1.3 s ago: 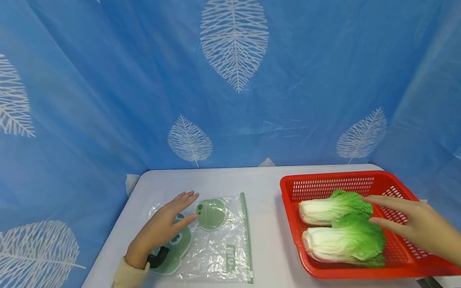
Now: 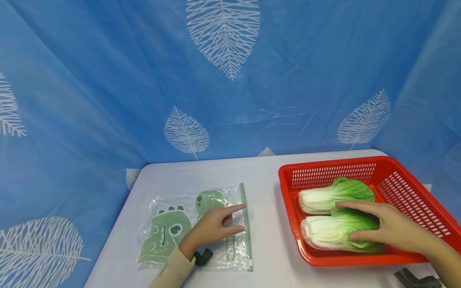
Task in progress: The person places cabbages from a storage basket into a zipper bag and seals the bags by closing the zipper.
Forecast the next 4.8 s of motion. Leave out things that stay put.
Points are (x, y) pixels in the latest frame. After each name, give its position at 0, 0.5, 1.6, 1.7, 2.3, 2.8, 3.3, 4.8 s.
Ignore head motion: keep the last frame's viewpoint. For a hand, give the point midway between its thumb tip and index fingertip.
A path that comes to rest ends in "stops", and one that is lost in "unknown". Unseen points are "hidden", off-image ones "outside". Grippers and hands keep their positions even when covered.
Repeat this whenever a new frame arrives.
clear zipper bag with green dinosaur print: (197, 228) (200, 229) (192, 228) (193, 228) (206, 228) (208, 226) (210, 223) (214, 218)
left hand: (247, 218) (256, 227) (245, 223) (245, 224) (256, 227) (247, 221) (235, 220) (227, 208)
right hand: (344, 221) (344, 218) (257, 241) (257, 239) (258, 231) (259, 229) (258, 230) (263, 224)

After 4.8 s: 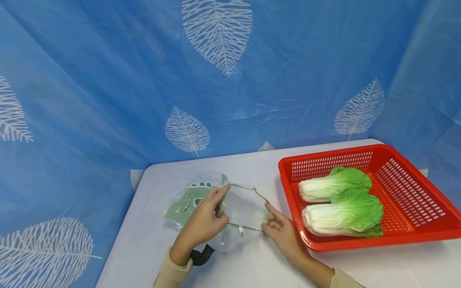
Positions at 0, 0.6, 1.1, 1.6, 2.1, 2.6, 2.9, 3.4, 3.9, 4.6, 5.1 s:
clear zipper bag with green dinosaur print: (218, 211) (216, 212) (217, 212) (227, 208) (231, 196) (233, 194) (233, 191) (228, 191) (224, 190) (222, 189) (218, 187)
left hand: (229, 201) (230, 202) (228, 201) (212, 196) (215, 186) (217, 183) (224, 183) (220, 185) (214, 186) (212, 184) (208, 183)
right hand: (265, 216) (265, 215) (264, 213) (264, 203) (264, 185) (265, 182) (284, 180) (361, 197) (351, 200) (339, 216) (333, 218)

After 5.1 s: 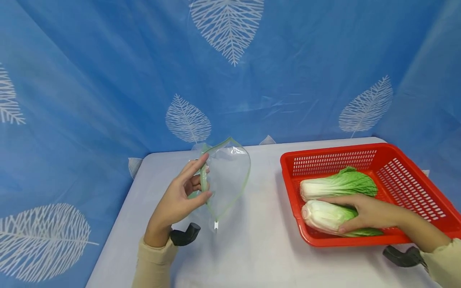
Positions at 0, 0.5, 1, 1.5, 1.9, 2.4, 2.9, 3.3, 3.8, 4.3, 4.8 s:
clear zipper bag with green dinosaur print: (219, 179) (219, 178) (219, 177) (219, 179) (218, 179) (219, 183) (220, 185) (224, 187) (218, 189) (212, 189) (203, 190)
large napa cabbage: (341, 218) (340, 216) (341, 211) (345, 202) (345, 196) (346, 185) (323, 180) (292, 178) (266, 187) (266, 193) (261, 192)
left hand: (209, 175) (209, 174) (209, 174) (210, 174) (210, 175) (211, 176) (213, 177) (219, 180) (223, 181) (227, 182) (231, 182)
right hand: (330, 215) (332, 212) (335, 207) (344, 190) (346, 182) (347, 170) (321, 166) (287, 166) (257, 175) (249, 188) (247, 194)

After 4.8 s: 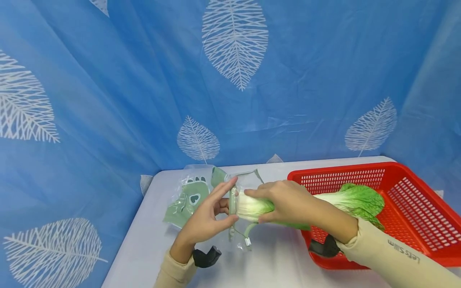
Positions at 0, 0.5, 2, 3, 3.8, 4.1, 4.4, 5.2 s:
clear zipper bag with green dinosaur print: (212, 205) (214, 205) (202, 204) (210, 201) (220, 198) (219, 202) (211, 204) (203, 204)
large napa cabbage: (267, 208) (268, 209) (262, 208) (263, 199) (266, 195) (267, 196) (260, 199) (238, 206)
left hand: (238, 197) (245, 199) (226, 186) (221, 182) (224, 184) (229, 189) stops
right hand: (253, 209) (255, 209) (274, 212) (278, 197) (276, 185) (276, 185) (265, 190) (242, 196)

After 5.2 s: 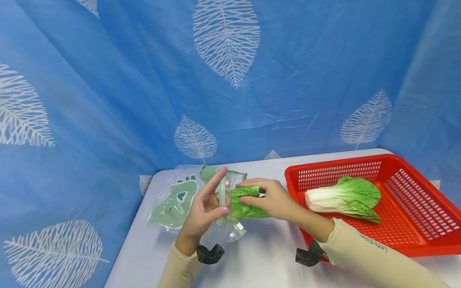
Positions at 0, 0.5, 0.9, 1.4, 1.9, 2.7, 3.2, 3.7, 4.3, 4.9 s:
clear zipper bag with green dinosaur print: (200, 202) (213, 204) (215, 204) (216, 205) (229, 201) (230, 184) (230, 175) (233, 177) (231, 165) (219, 173)
large napa cabbage: (235, 203) (235, 204) (237, 204) (237, 204) (239, 201) (239, 184) (240, 174) (238, 173) (235, 166) (222, 185)
left hand: (226, 188) (221, 186) (219, 184) (214, 180) (217, 179) unknown
right hand: (239, 193) (246, 192) (278, 181) (262, 198) (256, 187) (282, 153) (266, 166) (272, 159) (267, 132) (254, 131)

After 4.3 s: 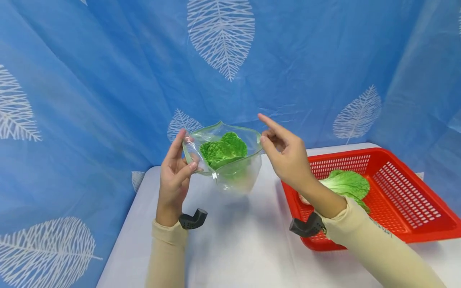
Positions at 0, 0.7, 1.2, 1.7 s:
clear zipper bag with green dinosaur print: (226, 159) (214, 166) (209, 170) (207, 183)
large napa cabbage: (230, 160) (217, 179) (212, 190) (206, 204)
left hand: (190, 146) (182, 138) (174, 133) (186, 144)
right hand: (262, 126) (249, 125) (243, 128) (239, 150)

